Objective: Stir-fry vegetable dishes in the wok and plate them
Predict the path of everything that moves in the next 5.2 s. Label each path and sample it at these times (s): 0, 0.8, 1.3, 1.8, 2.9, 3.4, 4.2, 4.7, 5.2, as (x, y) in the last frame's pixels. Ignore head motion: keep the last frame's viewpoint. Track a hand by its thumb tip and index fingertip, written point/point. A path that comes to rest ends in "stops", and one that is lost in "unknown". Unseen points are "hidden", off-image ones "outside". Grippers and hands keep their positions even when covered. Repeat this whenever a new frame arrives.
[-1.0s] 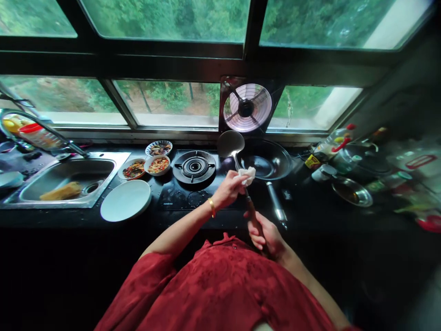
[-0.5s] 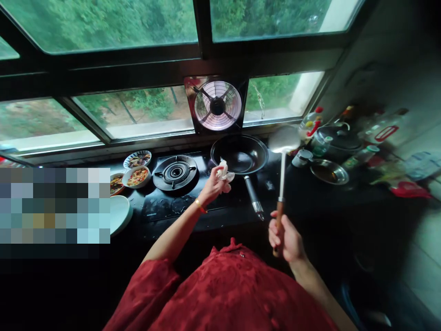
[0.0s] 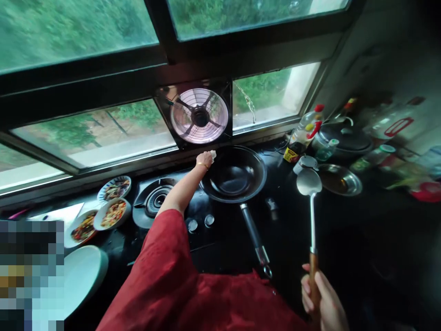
metal spatula with wooden handle: (313, 234) (343, 244) (336, 240) (324, 233) (323, 230) (326, 235) (322, 228) (323, 224) (263, 194)
crumpled white paper towel: (210, 155) (264, 166) (226, 162) (205, 170) hidden (253, 170) (221, 187) (201, 204) (208, 173)
left hand: (212, 156)/(211, 156) (265, 164)/(264, 165) (222, 165)/(221, 164) (203, 174)/(201, 177) unknown
right hand: (315, 271)/(305, 268) (340, 275)/(328, 273) (333, 270)/(324, 270) (321, 263)/(313, 263) (321, 259)/(312, 259) (324, 263)/(314, 262) (323, 260)/(314, 259) (327, 257)/(316, 252) (276, 222)/(272, 211)

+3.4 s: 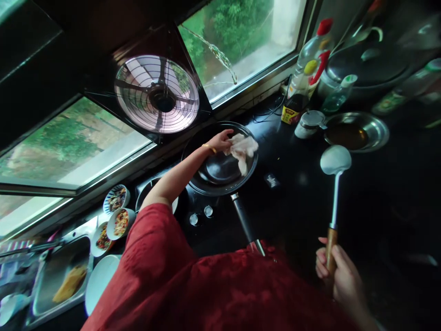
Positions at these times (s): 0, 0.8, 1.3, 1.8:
metal spatula with wooden handle: (334, 211) (329, 207) (330, 203) (254, 182)
crumpled white paper towel: (243, 150) (212, 178) (182, 213) (191, 168)
left hand: (236, 148)/(237, 141) (208, 178)/(212, 177) (177, 212)/(180, 211) (191, 163)/(193, 157)
right hand: (331, 245)/(321, 241) (329, 244)/(320, 239) (334, 243)/(322, 233) (271, 215)/(268, 197)

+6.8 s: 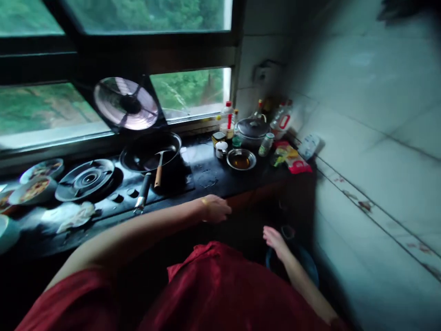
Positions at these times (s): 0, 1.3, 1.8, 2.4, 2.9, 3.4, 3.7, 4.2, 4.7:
metal spatula with wooden handle: (161, 162) (161, 162) (161, 162) (161, 162) (161, 162) (161, 162) (161, 162) (161, 162) (158, 171)
yellow jar lid: hidden (289, 149) (280, 151) stops
left hand: (226, 220)/(230, 221) (284, 163)/(273, 150) (285, 161)/(276, 152) (285, 160)/(276, 150) (284, 160)/(275, 151) (285, 159)/(275, 150) (283, 160)/(275, 150) (284, 162)/(272, 151) (154, 175)/(158, 176)

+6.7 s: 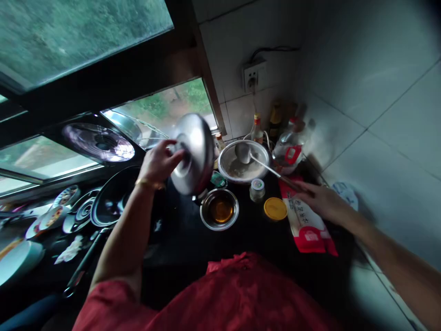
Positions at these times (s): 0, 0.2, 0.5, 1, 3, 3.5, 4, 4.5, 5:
metal spatula with wooden handle: (270, 170) (267, 164) (267, 167) (270, 168) hidden (152, 191) (157, 191) (153, 189) (148, 191)
round metal pot lid: (192, 154) (174, 192) (151, 239) hidden (128, 270) (116, 274) (113, 280) (107, 286) (101, 291)
right hand: (300, 193)/(292, 184) (288, 176)/(282, 175) (285, 171)/(280, 172) (290, 170)/(287, 168) unknown

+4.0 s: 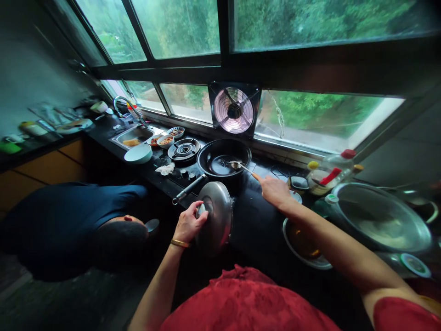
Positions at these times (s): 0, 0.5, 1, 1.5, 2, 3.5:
metal spatula with wooden handle: (249, 172) (240, 167) (233, 166) (226, 168) (227, 170) (222, 175)
round metal pot lid: (213, 218) (206, 219) (199, 218) (197, 218) (195, 218) (194, 222)
left hand: (206, 211)/(203, 204) (199, 213)/(197, 207) (193, 212)/(192, 206) (190, 213)/(189, 207) (189, 213)/(188, 208) (188, 217)/(187, 211)
right hand: (265, 184)/(256, 177) (253, 180)/(248, 176) (248, 179)/(243, 177) (239, 180)/(235, 178) (241, 183)/(238, 180) (235, 182)/(232, 183)

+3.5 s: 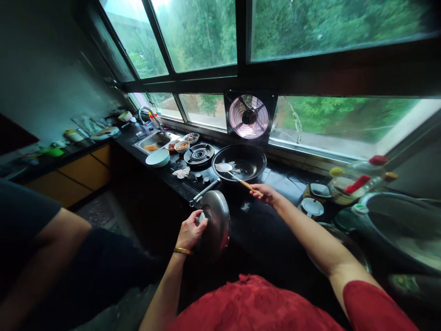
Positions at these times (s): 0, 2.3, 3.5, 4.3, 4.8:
metal spatula with wooden handle: (238, 179) hidden (248, 174) stops
round metal pot lid: (212, 224) (313, 185) (428, 228) stops
white seasoning jar with hinged metal lid: (311, 209) (311, 209) (311, 209) (286, 227) (247, 220)
small metal spoon: hidden hidden outside (323, 241) (251, 222)
left hand: (206, 218)/(204, 213) (316, 181)/(312, 163) (386, 227)/(376, 232) (281, 231)/(276, 239) (236, 236)/(242, 235)
right hand: (251, 186)/(248, 187) (290, 222)/(285, 215) outside (322, 244)/(320, 238) (259, 230)/(250, 223)

